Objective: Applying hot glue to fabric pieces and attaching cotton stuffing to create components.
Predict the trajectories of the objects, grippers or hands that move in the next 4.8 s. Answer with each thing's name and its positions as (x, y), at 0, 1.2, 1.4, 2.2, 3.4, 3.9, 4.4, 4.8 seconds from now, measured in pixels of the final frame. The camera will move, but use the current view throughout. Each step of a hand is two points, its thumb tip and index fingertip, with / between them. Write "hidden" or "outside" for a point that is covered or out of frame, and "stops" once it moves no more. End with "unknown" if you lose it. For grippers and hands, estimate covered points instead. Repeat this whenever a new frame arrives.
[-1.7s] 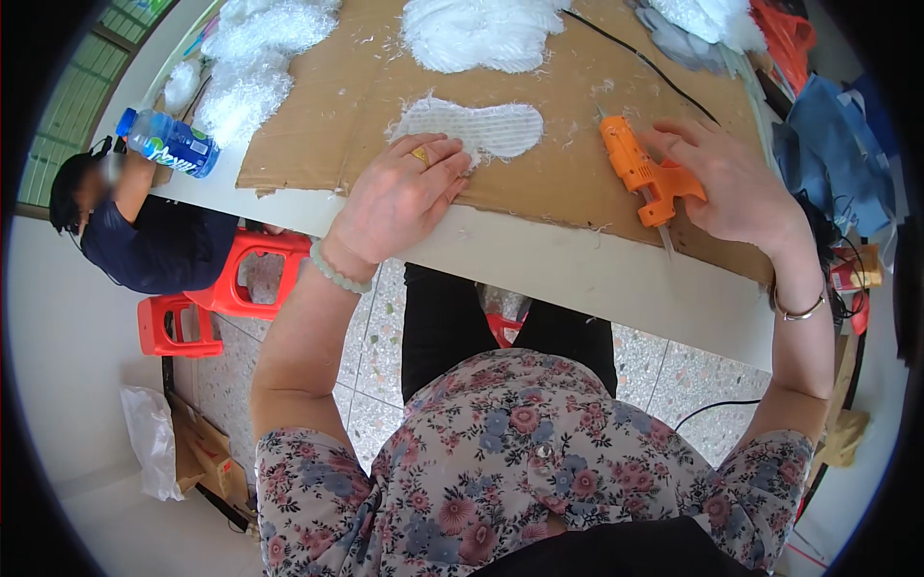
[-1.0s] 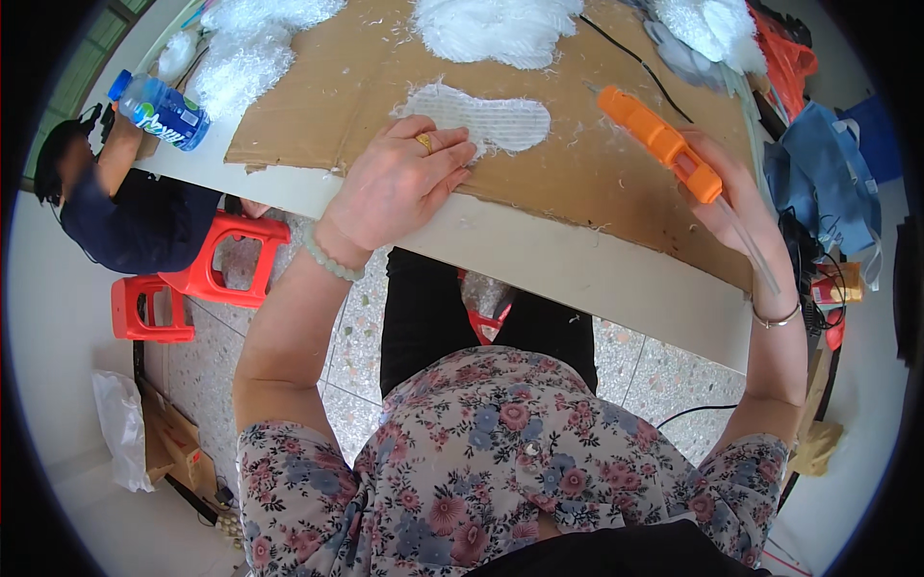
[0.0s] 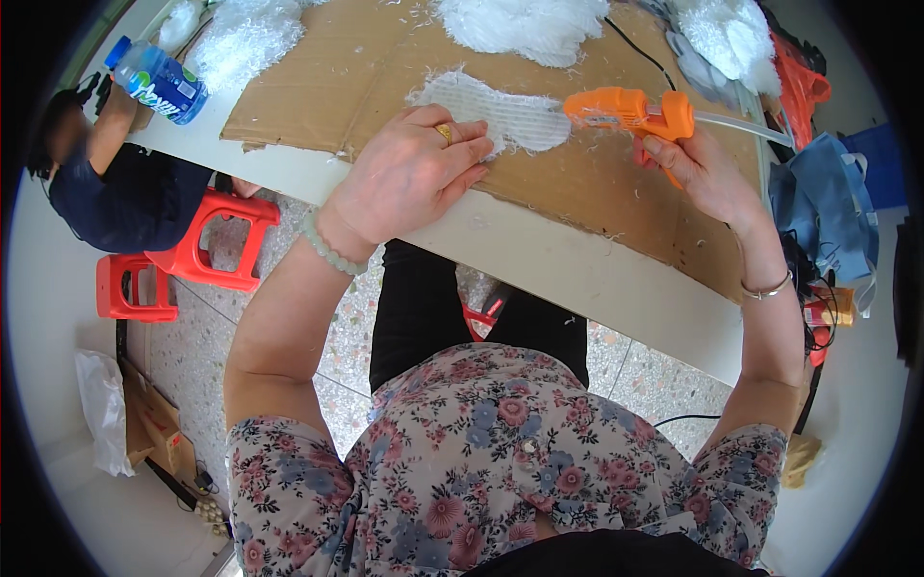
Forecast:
orange hot glue gun: (635, 113) (590, 81) (593, 86) (557, 77) (551, 74) (545, 66) (545, 72) (530, 67)
right hand: (648, 138)/(640, 133) (601, 110)/(602, 102) (606, 115)/(603, 102) (569, 106)/(586, 101) (559, 102)/(576, 95) (555, 97)/(567, 92) (555, 102)/(575, 102) (537, 93)/(558, 94)

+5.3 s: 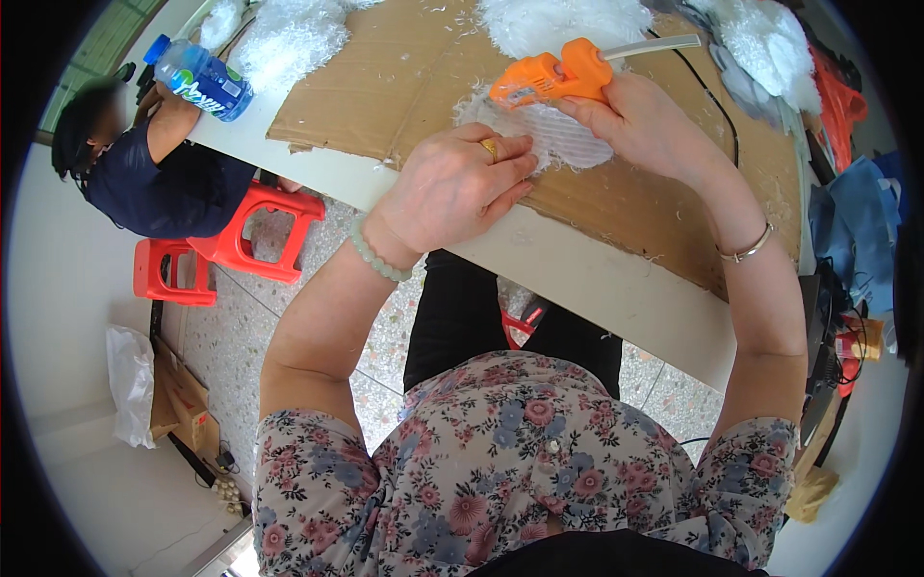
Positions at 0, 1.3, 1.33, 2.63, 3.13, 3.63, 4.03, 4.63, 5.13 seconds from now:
orange hot glue gun: (559, 78) (647, 95) (647, 95) (642, 102) (639, 100) (639, 101) (637, 100) (656, 101) (648, 100)
left hand: (523, 185)/(526, 163) (459, 79)/(461, 73) (459, 75)/(460, 70) (493, 81)/(488, 73) (489, 95)/(498, 91) (508, 122)/(510, 99) (517, 146)/(523, 113) (525, 155)/(523, 126) (538, 144)/(548, 104)
right hand: (568, 103)/(587, 102) (642, 106)/(616, 96) (641, 106)/(615, 96) (635, 115)/(610, 110) (633, 114)/(608, 110) (633, 115)/(608, 111) (631, 114)/(603, 109) (648, 113)/(624, 103) (639, 108)/(614, 100)

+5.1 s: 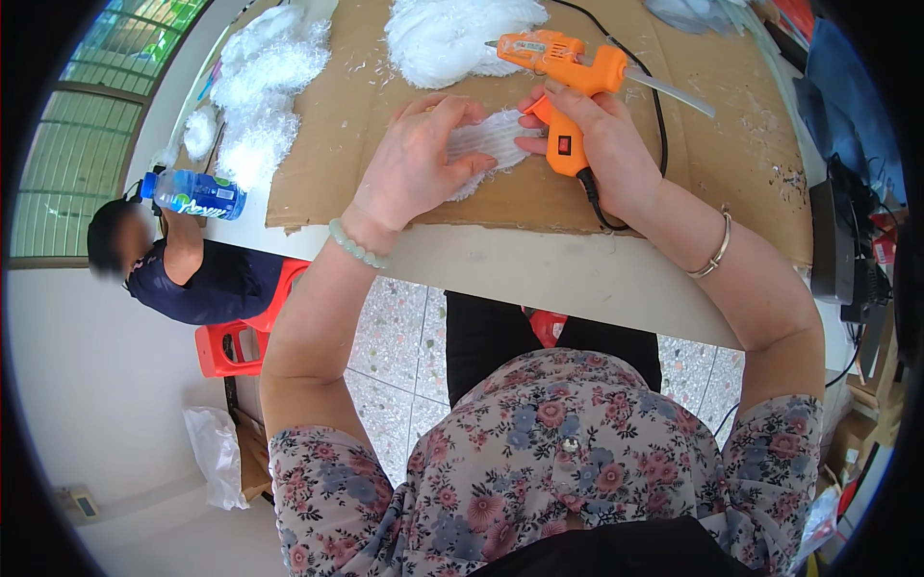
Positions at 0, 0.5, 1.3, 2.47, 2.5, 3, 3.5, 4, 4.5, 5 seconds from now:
orange hot glue gun: (564, 71) (577, 29) (525, 39) (514, 57) (514, 57) (519, 58) (476, 104) (487, 102) (488, 102) (496, 116)
white furry fabric piece: (484, 144) (488, 143) (491, 145) (462, 154) (461, 154) (461, 153) (441, 161) (445, 159) (450, 158) (465, 161)
left hand: (483, 158)/(475, 118) (480, 154)/(487, 127) (480, 151)/(482, 130) (398, 135)/(403, 115) (404, 134)/(409, 114) (391, 155)/(392, 132) (366, 170)/(365, 162) (401, 173)/(394, 166) (407, 169)/(401, 161) (409, 168)/(403, 161)
right hand: (555, 84)/(534, 85) (562, 46)/(540, 46) (509, 64)/(501, 75) (499, 80)/(492, 92) (499, 80)/(492, 92) (507, 82)/(498, 91) (483, 128)/(477, 129) (489, 133)/(507, 140) (494, 126)/(522, 149) (503, 140)/(532, 159)

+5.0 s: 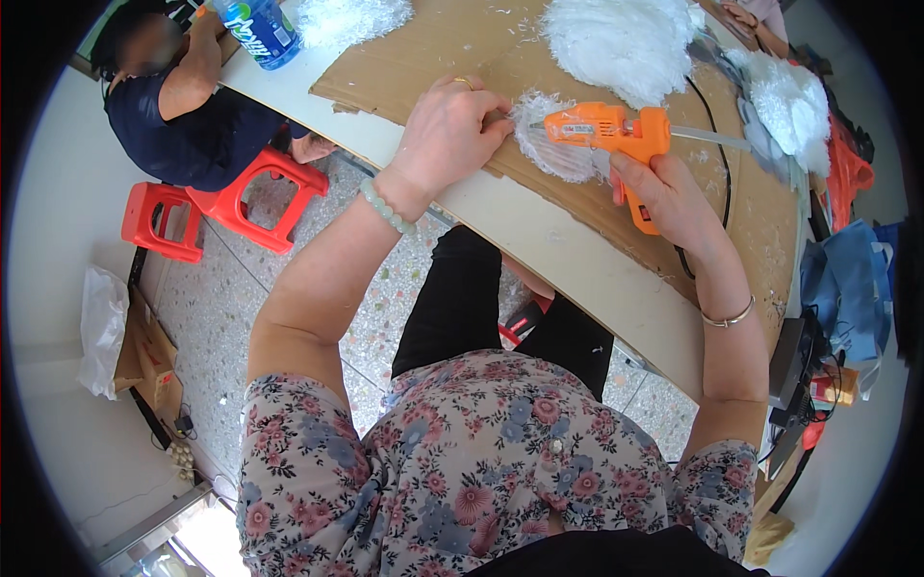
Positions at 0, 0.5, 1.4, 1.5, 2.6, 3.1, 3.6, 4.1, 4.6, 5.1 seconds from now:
orange hot glue gun: (618, 136) (667, 118) (661, 117) (661, 117) (615, 135) (604, 135) (617, 144) (678, 127) (667, 120) (661, 142)
white furry fabric piece: (572, 151) (580, 145) (573, 148) (575, 146) (552, 144) (550, 149) (554, 142) (564, 141) stops
left hand: (503, 124)/(500, 114) (511, 114)/(511, 110) (519, 103)/(533, 101) (515, 91)/(527, 88) (489, 127)/(484, 126) (495, 128)/(489, 125) (503, 124)/(495, 122) (513, 100)/(501, 98) (524, 145)/(526, 140) (522, 127)/(548, 128)
right hand: (617, 157)/(619, 184) (674, 134)/(651, 145) (667, 121)/(634, 129) (668, 121)/(634, 128) (608, 149)/(598, 173) (598, 151)/(603, 183) (612, 163)/(624, 196) (689, 145)/(676, 161) (680, 128)/(661, 144) (662, 159)/(656, 177)

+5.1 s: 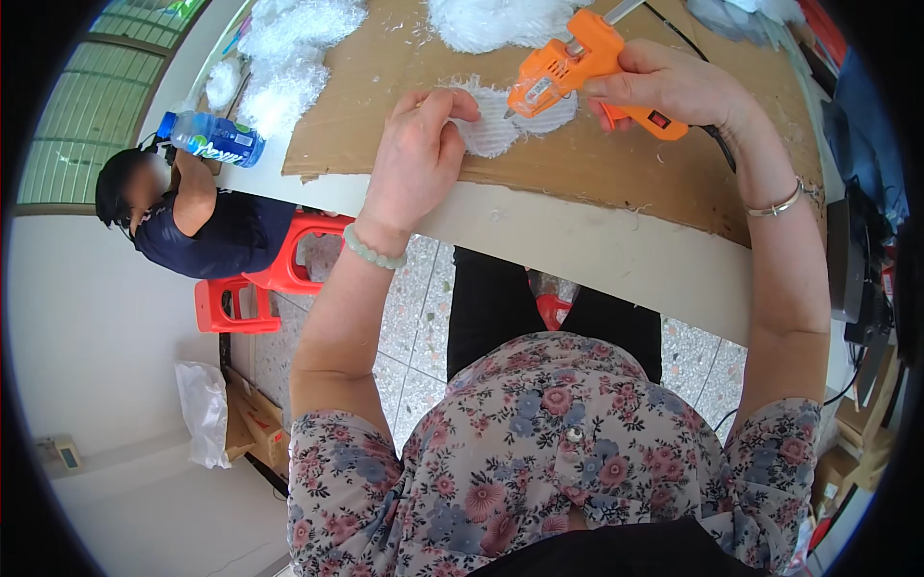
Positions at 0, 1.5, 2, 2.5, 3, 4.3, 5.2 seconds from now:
orange hot glue gun: (580, 68) (573, 85) (555, 94) (539, 100) (592, 26) (561, 26) (559, 29)
white furry fabric piece: (504, 117) (500, 119) (491, 123) (488, 129) (506, 109) (497, 115) (487, 113)
left hand: (445, 126)/(470, 114) (446, 124)/(474, 111) (439, 117)/(467, 101) (438, 112)/(467, 98) (432, 120)/(458, 107) (459, 125)/(456, 119) (437, 112)/(424, 100)
right hand: (586, 86)/(602, 106) (582, 110)/(611, 124) (563, 122)/(592, 133) (551, 126)/(581, 138) (617, 36)/(596, 51) (559, 32)/(539, 46) (554, 35)/(537, 53)

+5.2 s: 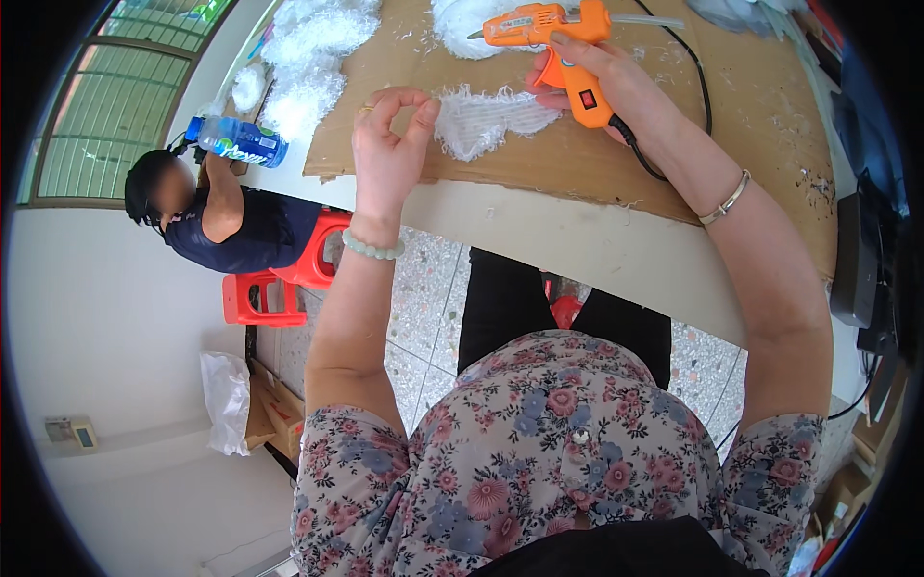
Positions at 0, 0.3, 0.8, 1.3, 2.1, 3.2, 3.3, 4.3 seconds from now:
left hand: (445, 117)/(431, 106) (466, 155)/(442, 140) (464, 113)/(441, 107) (473, 114)/(458, 112) (501, 178)/(493, 160) (435, 131)/(442, 112) (426, 125)/(431, 105) (454, 99)/(459, 89)

